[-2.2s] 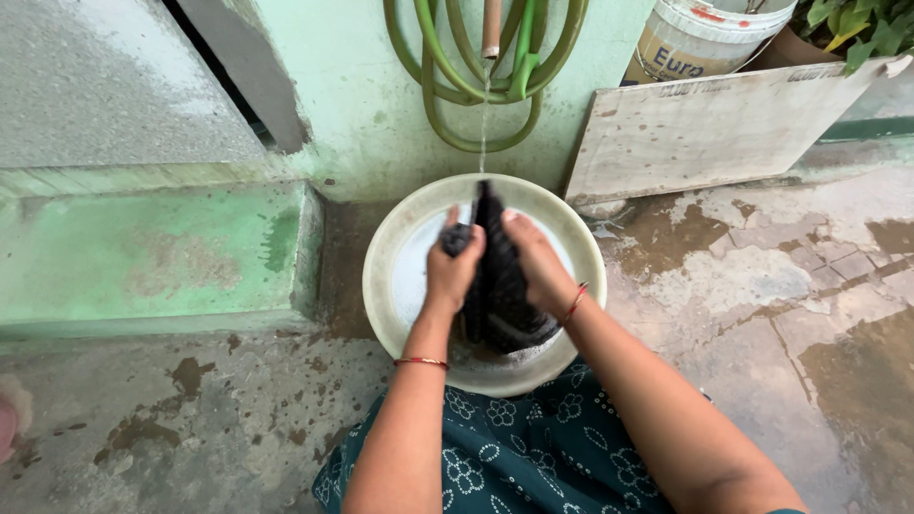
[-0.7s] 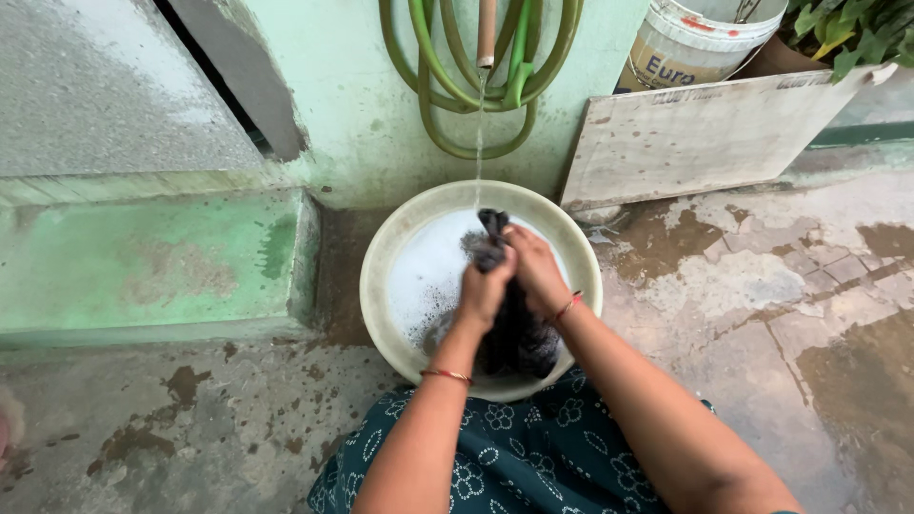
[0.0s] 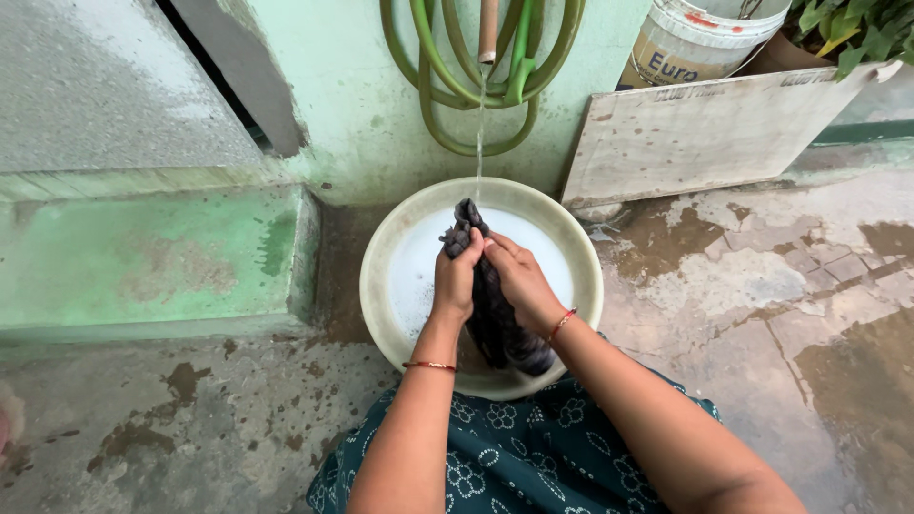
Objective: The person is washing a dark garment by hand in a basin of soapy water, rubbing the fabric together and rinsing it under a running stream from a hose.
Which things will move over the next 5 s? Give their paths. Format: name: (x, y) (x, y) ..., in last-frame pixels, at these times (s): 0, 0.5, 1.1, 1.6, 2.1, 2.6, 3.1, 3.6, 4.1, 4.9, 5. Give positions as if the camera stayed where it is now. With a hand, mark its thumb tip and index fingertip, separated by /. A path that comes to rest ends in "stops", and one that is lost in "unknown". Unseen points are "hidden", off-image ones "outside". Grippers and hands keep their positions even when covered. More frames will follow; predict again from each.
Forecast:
dark knitted garment: (493, 303) (505, 306) (504, 302) (538, 308) (545, 299) (517, 310) (518, 301) (485, 270) (500, 267) (504, 260) (491, 275)
left hand: (481, 234)/(493, 236) (501, 243)/(507, 237) (500, 240)/(505, 237) (539, 267)/(533, 249) (555, 286)/(551, 259) (522, 254)/(520, 244) (524, 257)/(495, 247) (459, 231)/(434, 229) (463, 233)/(443, 234) (520, 264)/(503, 255) (505, 250)/(488, 241)
right hand: (495, 244)/(483, 233) (509, 237)/(496, 228) (509, 233)/(496, 226) (544, 211)/(533, 203) (562, 204)/(551, 195) (523, 215)/(505, 203) (513, 235)/(526, 194) (536, 282)/(534, 266) (540, 213)/(534, 215) (532, 210)/(505, 198) (518, 221)/(491, 209)

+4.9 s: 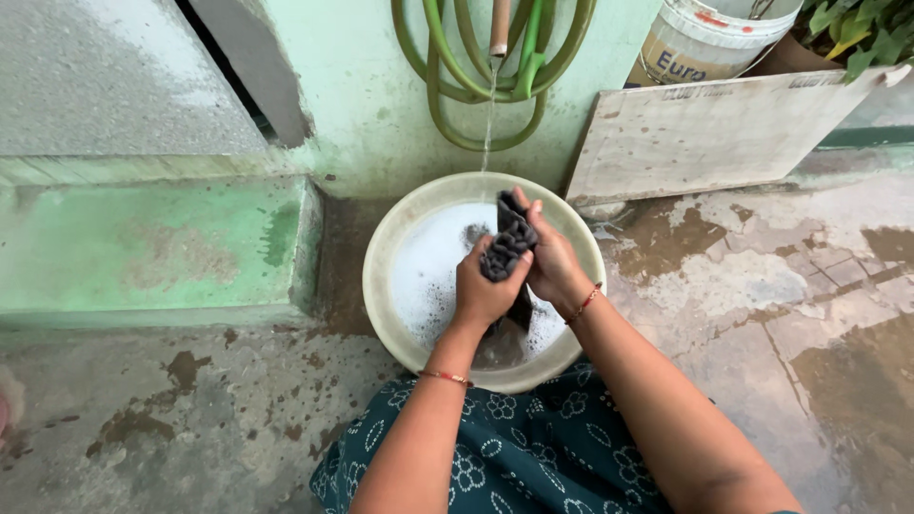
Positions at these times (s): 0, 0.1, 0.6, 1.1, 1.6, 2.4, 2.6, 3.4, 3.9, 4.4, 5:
dark knitted garment: (508, 254) (495, 268) (506, 257) (523, 255) (499, 256) (486, 283) (506, 299) (507, 283) (489, 290) stops
left hand: (525, 258)/(508, 249) (510, 244)/(492, 235) (521, 253)/(505, 247) (539, 260)/(521, 251) (472, 226)/(460, 233) (474, 216)/(470, 224) (509, 239)/(505, 242) (515, 238)/(500, 225) (480, 226)/(465, 211) (475, 225)/(460, 210) (485, 219)/(468, 204)
right hand: (538, 204)/(510, 191) (523, 214)/(495, 203) (537, 205)/(507, 199) (557, 199)/(530, 195) (527, 215)/(542, 218) (506, 234)/(494, 233) (524, 222)/(514, 222) (523, 213)/(525, 200) (516, 277)/(495, 244) (500, 341)/(477, 323) (479, 335)/(470, 322)

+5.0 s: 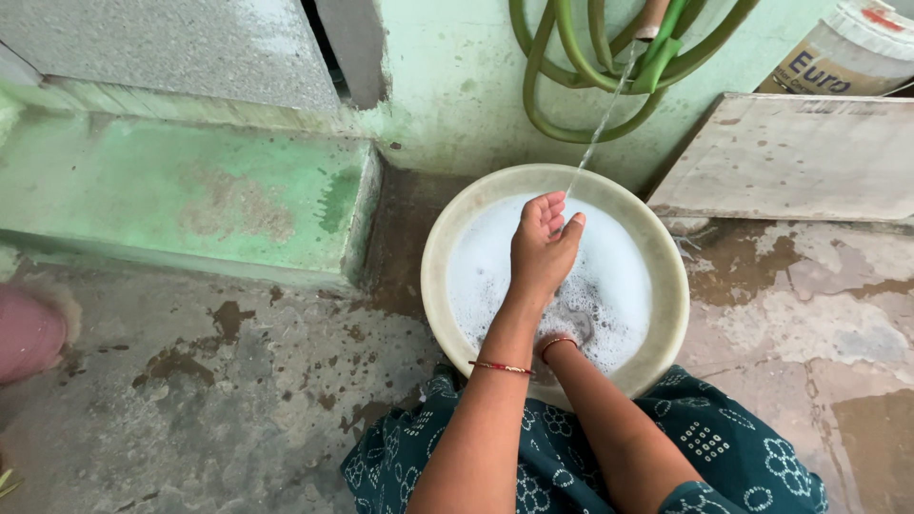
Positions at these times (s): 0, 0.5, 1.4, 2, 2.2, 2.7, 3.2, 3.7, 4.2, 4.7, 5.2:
dark knitted garment: (550, 292) (552, 296) (574, 326) (570, 319) (576, 299) (601, 287) (579, 293) (582, 329) (581, 326) (569, 312) (572, 300)
left hand: (581, 217)/(561, 195) (568, 215)/(548, 189) (607, 275)/(593, 250) (598, 254)/(596, 248) (595, 241)/(594, 234) (552, 267)/(535, 249) (554, 217)/(530, 187) (574, 235)/(567, 207) (622, 254)/(593, 226) (627, 263)/(596, 232) (647, 277)/(616, 241)
right hand: (529, 329)/(520, 314) (587, 278)/(574, 276) (617, 256)/(625, 210) (593, 280)/(586, 239) (596, 270)/(587, 260) (644, 216)/(653, 220) (587, 245)/(586, 250) (593, 253)/(584, 221) (628, 235)/(606, 208) (632, 229)/(614, 205) (651, 224)/(632, 199)

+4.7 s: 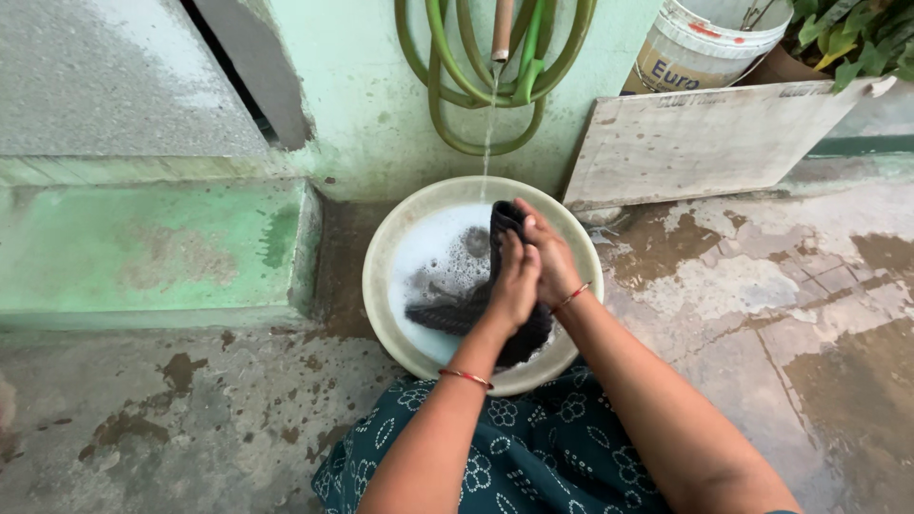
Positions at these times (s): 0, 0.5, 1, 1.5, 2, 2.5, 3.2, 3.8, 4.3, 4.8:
dark knitted garment: (493, 300) (495, 289) (477, 290) (489, 305) (485, 310) (500, 298) (536, 294) (524, 267) (485, 268) (477, 272)
left hand: (532, 249)/(508, 229) (551, 258)/(527, 234) (525, 245)/(495, 225) (505, 230)/(490, 215) (452, 214)/(440, 198) (452, 215)/(441, 198) (516, 259)/(506, 230) (486, 243)/(465, 226) (494, 227)/(475, 204) (466, 221)/(463, 208)
right hand: (528, 219)/(514, 201) (545, 212)/(529, 195) (519, 223)/(504, 206) (507, 244)/(491, 215) (479, 255)/(463, 237) (496, 247)/(474, 236) (521, 249)/(509, 214) (570, 223)/(579, 225) (507, 237)/(500, 209) (495, 253)/(476, 236)

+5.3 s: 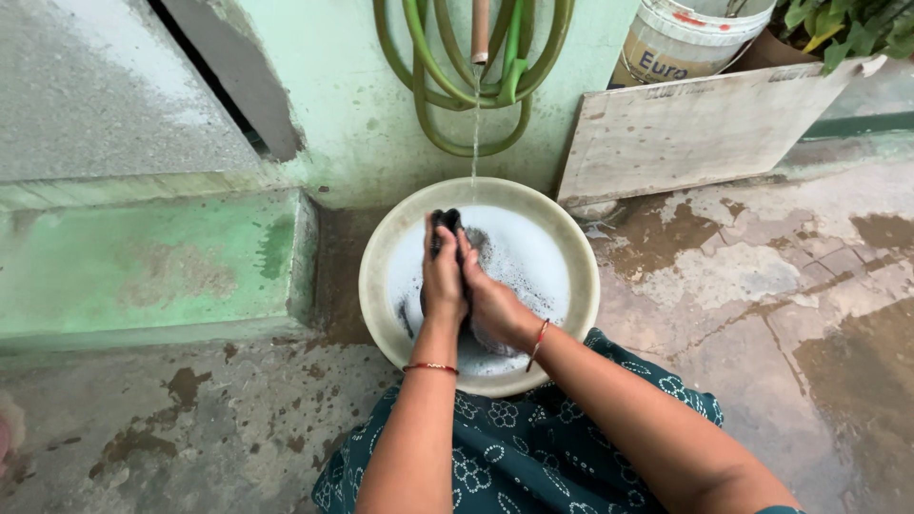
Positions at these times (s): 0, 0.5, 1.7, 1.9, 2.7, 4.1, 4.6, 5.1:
dark knitted garment: (460, 278) (458, 279) (459, 282) (479, 290) (491, 298) (459, 290) (507, 264) (508, 285)
left hand: (441, 228)/(433, 214) (431, 227)/(427, 217) (444, 227)/(445, 217) (513, 251)/(497, 232) (481, 235)/(478, 217) (446, 230)/(449, 214) (483, 237)/(476, 226) (483, 262)/(472, 268)
right hand: (477, 256)/(460, 236) (469, 259)/(453, 240) (473, 262)/(458, 244) (527, 214)/(501, 208) (501, 232)/(484, 215) (463, 261)/(454, 239) (557, 196)/(529, 194) (503, 271)/(515, 238)

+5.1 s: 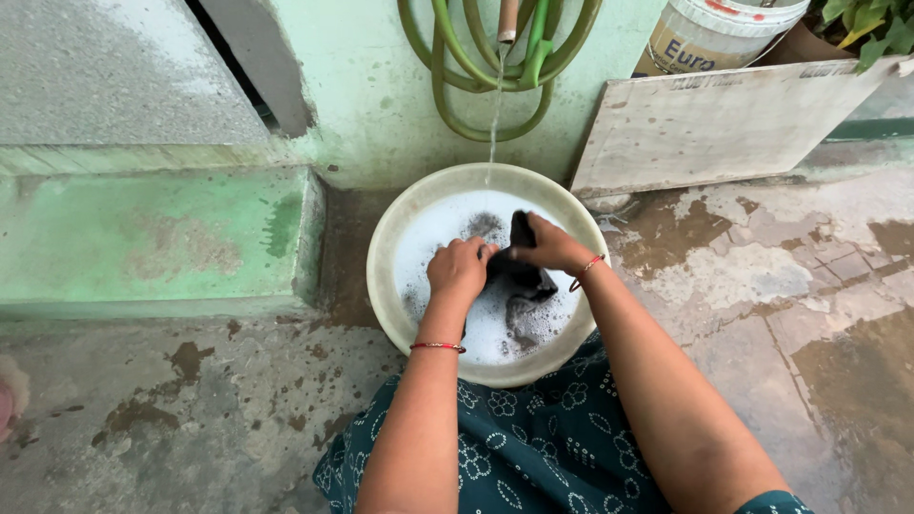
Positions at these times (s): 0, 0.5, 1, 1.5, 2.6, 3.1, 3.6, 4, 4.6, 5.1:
dark knitted garment: (517, 271) (515, 287) (531, 287) (536, 280) (536, 242) (538, 263) (484, 296) stops
left hand: (494, 247)/(482, 252) (495, 254)/(480, 235) (494, 246)/(471, 222) (495, 248)/(467, 226) (487, 242)/(477, 240) (506, 233)/(493, 237) (516, 233)/(518, 220) (468, 215)/(468, 197) (486, 219)/(493, 205) (481, 209)/(479, 192)
right hand: (512, 257)/(526, 223) (495, 288)/(485, 276) (499, 342)/(483, 320) (482, 328)/(475, 313) (606, 144)/(600, 149) (612, 170)/(583, 181) (525, 201)/(515, 179) (500, 224)/(476, 208) (513, 221)/(489, 203) (505, 232)/(484, 213)

